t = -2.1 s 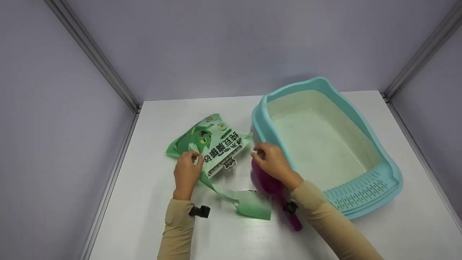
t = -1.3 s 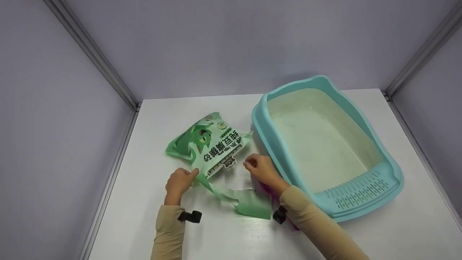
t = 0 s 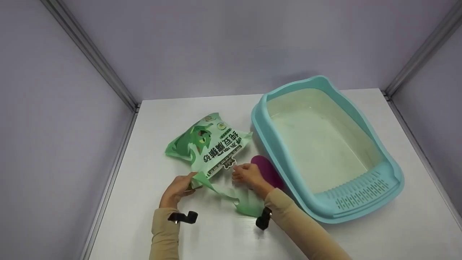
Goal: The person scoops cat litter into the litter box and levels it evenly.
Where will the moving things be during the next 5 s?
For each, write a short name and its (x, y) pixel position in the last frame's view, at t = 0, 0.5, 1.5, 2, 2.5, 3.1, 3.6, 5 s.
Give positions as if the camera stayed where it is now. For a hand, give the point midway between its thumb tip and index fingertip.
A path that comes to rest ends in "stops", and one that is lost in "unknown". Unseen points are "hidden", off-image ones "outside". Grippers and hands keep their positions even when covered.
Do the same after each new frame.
metal bag clip: (226, 159) (226, 159) (225, 159) (225, 160) (225, 160) (225, 161) (225, 162) (229, 168)
left hand: (201, 175) (199, 175) (194, 168) (207, 171) (194, 173) stops

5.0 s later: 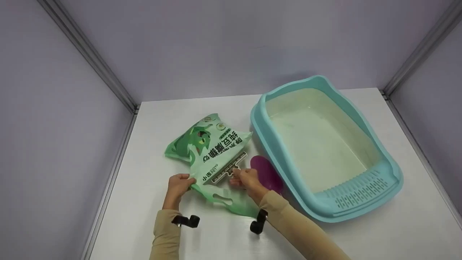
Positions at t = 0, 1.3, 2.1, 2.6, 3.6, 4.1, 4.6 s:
right hand: (233, 171) (233, 174) (234, 177) stops

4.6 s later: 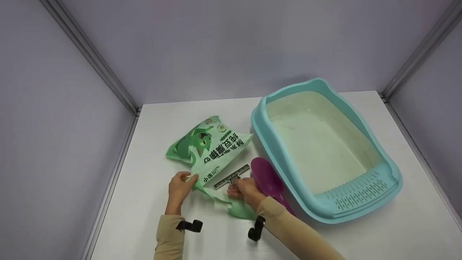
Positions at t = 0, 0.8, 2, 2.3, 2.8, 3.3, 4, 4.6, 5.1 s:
metal bag clip: (232, 177) (231, 178) (242, 171) stops
left hand: (195, 173) (200, 169) (210, 179) (213, 179) (217, 178) (215, 177) (208, 172) (207, 168) (207, 167)
right hand: (233, 181) (232, 182) (227, 174) (228, 174) (230, 176) (230, 178) (232, 179) (236, 182) (238, 184)

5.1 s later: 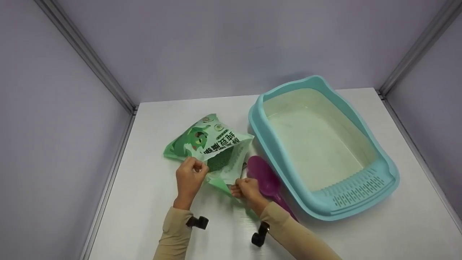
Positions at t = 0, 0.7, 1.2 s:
left hand: (203, 165) (209, 165) (216, 157)

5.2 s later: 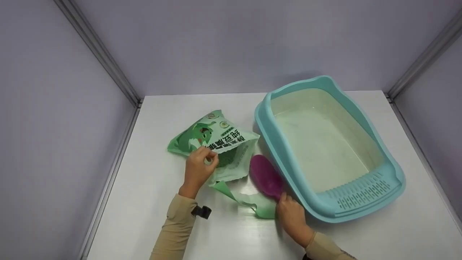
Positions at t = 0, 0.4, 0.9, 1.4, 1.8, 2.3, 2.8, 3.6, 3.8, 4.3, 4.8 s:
magenta plastic scoop: (269, 181) (269, 181) (268, 182) (268, 180) (263, 178) (256, 180) (252, 175) (246, 171) stops
right hand: (286, 197) (281, 200) (282, 198) (280, 198) (277, 197) (273, 194) (274, 190) (264, 181) (264, 180) (263, 177) (258, 174)

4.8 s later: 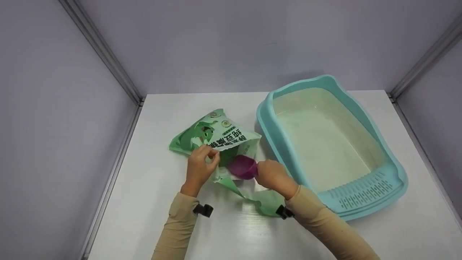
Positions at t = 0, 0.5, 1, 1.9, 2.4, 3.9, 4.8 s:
right hand: (260, 174) (258, 177) (254, 178) (247, 176) (251, 178) (260, 185) (274, 191)

